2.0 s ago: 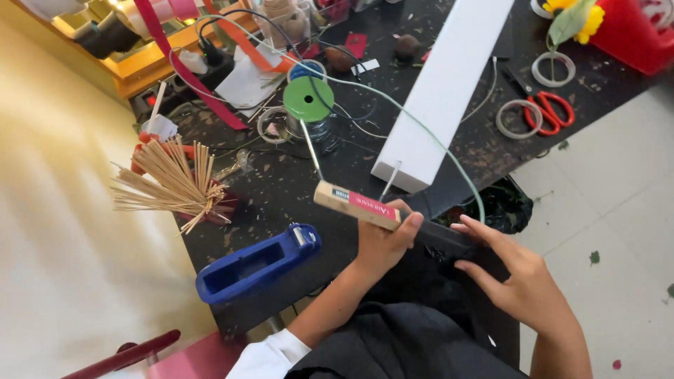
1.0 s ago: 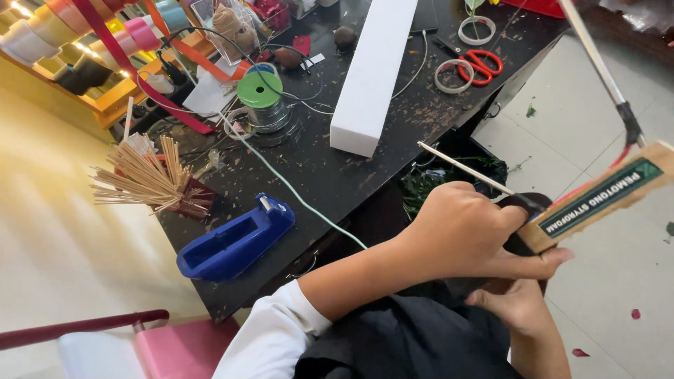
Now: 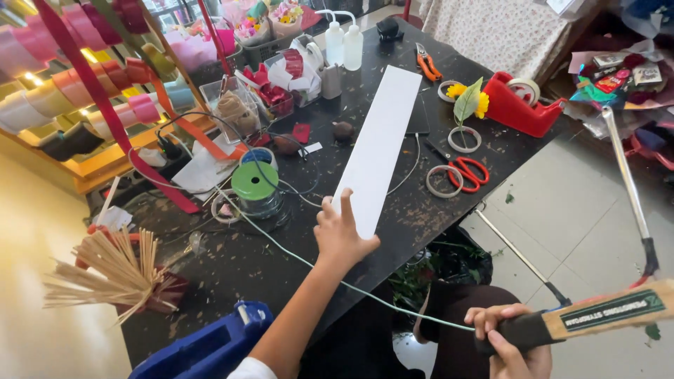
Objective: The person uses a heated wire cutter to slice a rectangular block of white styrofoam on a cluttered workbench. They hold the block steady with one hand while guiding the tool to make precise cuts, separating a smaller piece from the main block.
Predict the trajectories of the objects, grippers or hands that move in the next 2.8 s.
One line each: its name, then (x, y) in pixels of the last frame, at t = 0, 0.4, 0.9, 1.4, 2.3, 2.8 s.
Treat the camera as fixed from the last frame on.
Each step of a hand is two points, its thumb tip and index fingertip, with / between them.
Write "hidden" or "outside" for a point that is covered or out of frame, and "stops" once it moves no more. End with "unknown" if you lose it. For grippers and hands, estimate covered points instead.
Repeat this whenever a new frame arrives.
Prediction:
wooden-handled hot wire cutter: (600, 314) (595, 277) (538, 174) (468, 126) (444, 160) (438, 166)
long white styrofoam block: (376, 151) (389, 157) (400, 161) (382, 163) (392, 167) (387, 169)
left hand: (375, 238)/(349, 193) (360, 243)/(339, 205) (345, 255)/(321, 219) (360, 255)/(359, 240) stops
right hand: (492, 330)/(503, 315) (560, 291)/(543, 261) (536, 177)/(517, 193) (502, 185)/(498, 205) (488, 206)/(468, 159) (485, 210)/(464, 166)

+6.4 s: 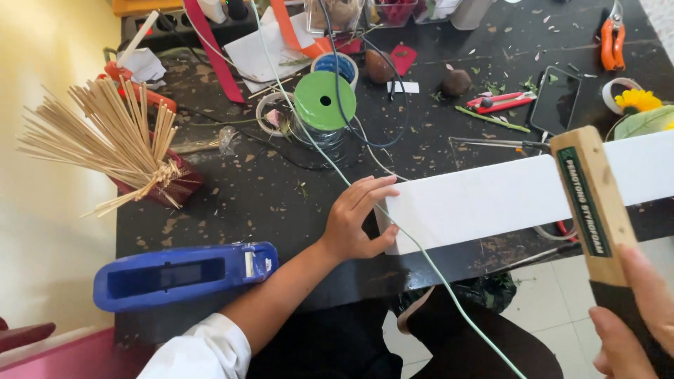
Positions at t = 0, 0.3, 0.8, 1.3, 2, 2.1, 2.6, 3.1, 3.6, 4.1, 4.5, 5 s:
wooden-handled hot wire cutter: (596, 211) (557, 215) (512, 217) (509, 217) (512, 217) (511, 217) (509, 217) (491, 219) (478, 222) (474, 220) (471, 217) (468, 216)
long white styrofoam block: (537, 193) (520, 197) (533, 194) (530, 195) (534, 195) (533, 196) (531, 196) (521, 196) (514, 196) (512, 195) (510, 192) (506, 193)
left hand: (395, 223)/(396, 193) (396, 223)/(394, 192) (393, 222)/(394, 194) (393, 222)/(394, 194) (393, 222)/(393, 194) (393, 222)/(393, 194) (392, 222)/(393, 194) (392, 222)/(394, 197) (397, 233)/(394, 195) (400, 241)/(395, 195) (408, 258)/(400, 199) (410, 256)/(400, 199)
right hand: (605, 322)/(635, 248) (564, 321)/(576, 240) (521, 312)/(532, 229) (519, 314)/(528, 230) (521, 315)/(530, 231) (520, 315)/(530, 230) (516, 314)/(530, 227) (508, 312)/(506, 247) (501, 304)/(493, 249) (491, 299)/(487, 247) (487, 296)/(483, 247) (486, 287)/(483, 243)

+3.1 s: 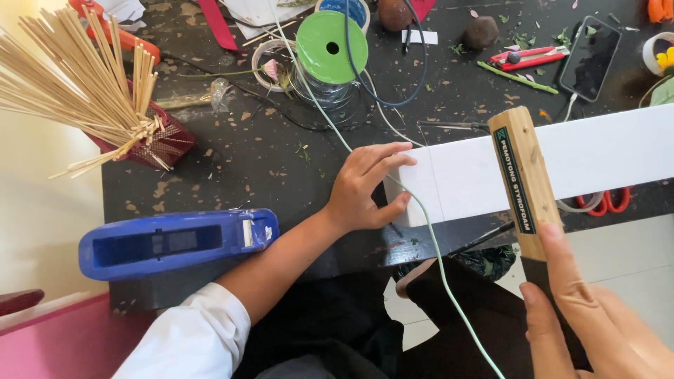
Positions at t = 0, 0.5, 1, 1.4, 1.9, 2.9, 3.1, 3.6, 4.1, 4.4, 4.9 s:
wooden-handled hot wire cutter: (527, 189) (513, 193) (508, 191) (504, 187) (501, 186) (491, 186) (491, 185) (486, 185) stops
long white styrofoam block: (560, 164) (552, 164) (550, 163) (546, 160) (541, 160) (536, 160) (537, 161) (537, 162) (533, 163) stops
left hand: (408, 191)/(411, 162) (412, 203)/(412, 160) (415, 211)/(412, 160) (423, 229)/(418, 165) stops
right hand: (538, 292)/(543, 222) (531, 284)/(529, 224) (519, 277)/(522, 221) (515, 274)/(517, 221) (515, 265)/(516, 216) (501, 270)/(501, 217) (502, 268)/(504, 217) (495, 268)/(497, 216) (494, 266)/(495, 214) stops

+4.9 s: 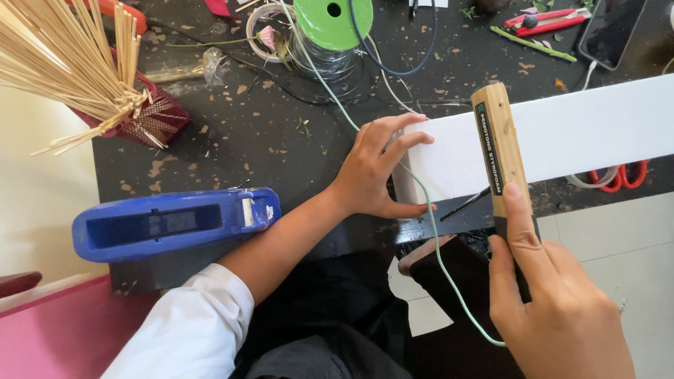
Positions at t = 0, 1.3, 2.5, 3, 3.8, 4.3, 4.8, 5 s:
wooden-handled hot wire cutter: (500, 158) (494, 158) (488, 158) (487, 156) (484, 155) stops
right hand: (504, 246)/(509, 189) (495, 240)/(499, 188) (489, 240)/(493, 189) (488, 235)/(493, 186) (487, 232)/(493, 184) (485, 234)/(490, 183) stops

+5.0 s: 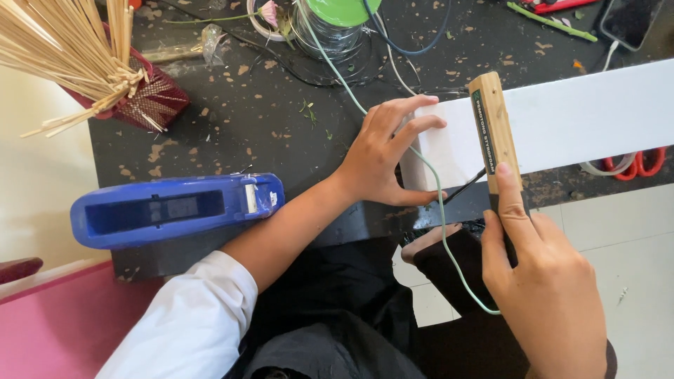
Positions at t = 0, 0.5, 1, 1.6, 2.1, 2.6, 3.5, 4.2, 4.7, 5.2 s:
long white styrofoam block: (560, 122) (556, 122) (548, 123) (547, 123) (544, 122) (542, 123) (543, 118) (546, 113) stops

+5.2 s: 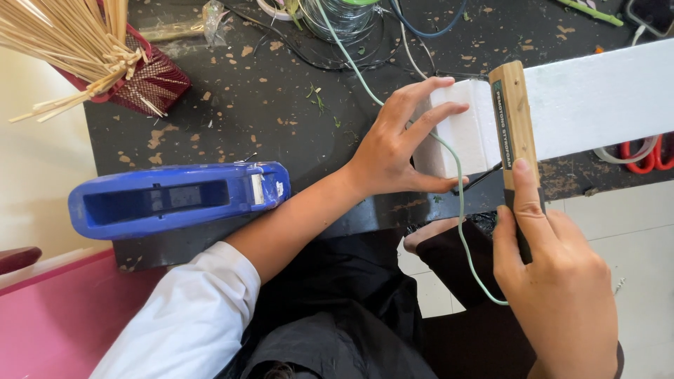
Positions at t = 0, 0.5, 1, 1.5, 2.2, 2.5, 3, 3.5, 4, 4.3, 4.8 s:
wooden-handled hot wire cutter: (513, 133) (519, 130) (524, 130) (558, 119) outside outside outside outside outside outside outside
long white styrofoam block: (577, 104) (577, 104) (577, 104) (577, 104) (577, 104) (577, 104) (577, 104) outside (664, 73) (672, 55) outside
small white styrofoam piece: (448, 132) (448, 131) (450, 126) (424, 126) (423, 123) (445, 113) (502, 89) (376, 124) (420, 180) (458, 97) (447, 191)
left hand: (468, 182)/(461, 107) (468, 181)/(459, 106) (467, 178)/(457, 101) (448, 180)/(429, 104) (473, 163)/(480, 121) (493, 142)/(553, 98) (554, 123)/(648, 77) (438, 169)/(461, 96) (466, 227)/(474, 165) (507, 154)/(540, 54) (390, 354)/(403, 300)
right hand: (510, 213)/(522, 166) (514, 212)/(527, 165) (520, 211)/(532, 163) (547, 205)/(560, 164) outside outside outside outside outside outside outside/(614, 370)

